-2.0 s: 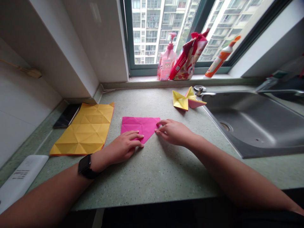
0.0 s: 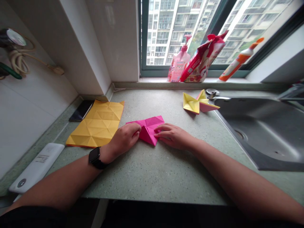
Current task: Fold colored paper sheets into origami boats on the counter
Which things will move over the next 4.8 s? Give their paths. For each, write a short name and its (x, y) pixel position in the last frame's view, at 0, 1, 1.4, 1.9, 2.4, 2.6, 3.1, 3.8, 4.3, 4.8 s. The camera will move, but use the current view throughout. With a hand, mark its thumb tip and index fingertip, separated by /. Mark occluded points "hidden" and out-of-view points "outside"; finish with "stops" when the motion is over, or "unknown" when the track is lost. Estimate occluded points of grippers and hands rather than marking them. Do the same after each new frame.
left hand: (138, 132)/(140, 134) (143, 138)/(147, 137) (147, 146)/(150, 145) (144, 142)/(146, 143) (134, 133)/(134, 134) (130, 130)/(130, 131) (128, 121)/(130, 116) (146, 151)/(154, 144) (144, 146)/(147, 143) (143, 140)/(149, 134)
right hand: (160, 139)/(153, 139) (157, 141)/(150, 136) (155, 145)/(149, 139) (155, 145)/(149, 140) (155, 145)/(149, 139) (155, 145)/(149, 139) (155, 145)/(149, 139) (160, 130)/(155, 121) (165, 126)/(160, 120) (162, 129)/(158, 130)

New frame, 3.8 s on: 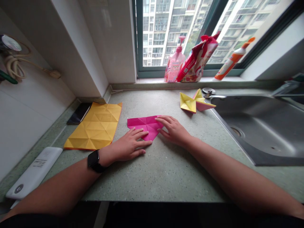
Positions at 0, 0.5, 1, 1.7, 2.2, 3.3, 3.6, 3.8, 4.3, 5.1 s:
pink origami paper: (146, 127) (149, 130) (150, 129) (150, 135) (149, 140) (151, 134) (150, 133) stops
left hand: (144, 152)/(152, 145) (143, 146)/(145, 144) (141, 140)/(147, 134) (139, 137)/(148, 140) (138, 138)/(147, 142) (137, 132)/(138, 133) (135, 130)/(138, 129) (134, 130)/(137, 126) (144, 142)/(149, 137) (148, 146)/(150, 136)
right hand: (158, 130)/(153, 121) (163, 126)/(157, 121) (160, 129)/(156, 130) (158, 135)/(154, 133) (156, 137)/(154, 138) (160, 130)/(156, 127) (162, 128)/(157, 125) (163, 127)/(157, 124) (162, 127)/(156, 127) (160, 138)/(152, 138)

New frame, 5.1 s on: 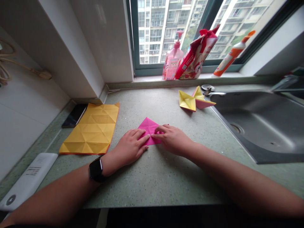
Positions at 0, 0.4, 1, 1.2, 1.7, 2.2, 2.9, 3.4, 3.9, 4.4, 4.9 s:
left hand: (147, 147)/(149, 137) (142, 143)/(142, 140) (132, 144)/(128, 145) (129, 138)/(125, 142) (136, 149)/(135, 143) (132, 136)/(134, 137) (139, 145)/(146, 135) (142, 151)/(143, 141) (136, 138)/(137, 141) (133, 138)/(139, 135) (134, 136)/(135, 138)
right hand: (160, 139)/(151, 139) (167, 137)/(164, 140) (177, 135)/(175, 140) (175, 129)/(172, 132) (156, 142)/(153, 139) (156, 143)/(153, 135) (160, 131)/(158, 116) (154, 141)/(146, 129) (162, 130)/(156, 123) (161, 132)/(155, 131) (160, 134)/(153, 133)

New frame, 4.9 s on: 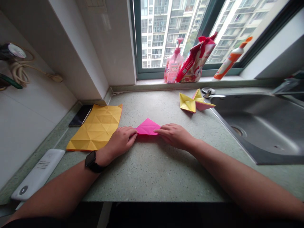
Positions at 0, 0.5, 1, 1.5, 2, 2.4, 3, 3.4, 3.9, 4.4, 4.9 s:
left hand: (136, 135)/(137, 137) (134, 132)/(137, 130) (133, 132)/(137, 127) (143, 142)/(150, 138) (147, 145)/(152, 138) (146, 144)/(151, 139) (140, 140)/(138, 142) (133, 141)/(129, 144) (128, 131)/(131, 130) (133, 135)/(134, 137) (145, 145)/(144, 148)
right hand: (161, 134)/(154, 133) (163, 130)/(155, 125) (165, 127)/(159, 121) (162, 129)/(155, 127) (155, 139)/(152, 140) (156, 139)/(152, 139) (171, 137)/(170, 142) (174, 138)/(172, 142) (175, 134)/(173, 138) (160, 138)/(158, 138) (153, 142)/(146, 136)

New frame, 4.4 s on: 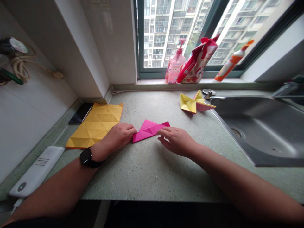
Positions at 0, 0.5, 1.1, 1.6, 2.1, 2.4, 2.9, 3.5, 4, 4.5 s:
pink origami paper: (149, 130) (144, 129) (140, 128) (140, 129) (141, 129) (142, 129) (141, 128) (144, 129) stops
left hand: (133, 134)/(134, 137) (146, 144)/(144, 148) (149, 141)/(149, 139) (146, 143)/(153, 140) (149, 146)/(157, 138) (150, 148)/(157, 140) (151, 147)/(156, 141) (149, 145)/(152, 144) (148, 146)/(151, 145) (148, 143)/(153, 136)
right hand: (160, 138)/(158, 138) (153, 142)/(146, 135) (156, 136)/(155, 138) (157, 138)/(156, 140) (159, 134)/(158, 136) (159, 135)/(158, 135) (156, 136)/(154, 132) (163, 123)/(161, 119) (158, 130)/(157, 127) (157, 137)/(155, 128)

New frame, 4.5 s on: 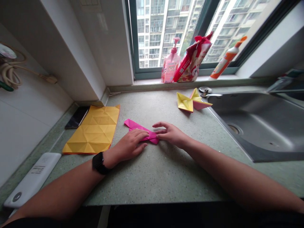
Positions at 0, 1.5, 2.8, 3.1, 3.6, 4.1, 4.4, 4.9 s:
pink origami paper: (142, 130) (161, 134) (149, 128) stops
left hand: (146, 144)/(151, 137) (147, 147)/(150, 146) (143, 140)/(141, 141) (142, 140)/(142, 137) (142, 144)/(146, 144) (140, 146)/(144, 149) stops
right hand: (155, 138)/(152, 128) (167, 116)/(166, 111) (154, 139)/(149, 140) (154, 141)/(147, 143) (153, 143)/(146, 144) (151, 146)/(145, 145) (149, 147)/(143, 145) (152, 140)/(150, 141)

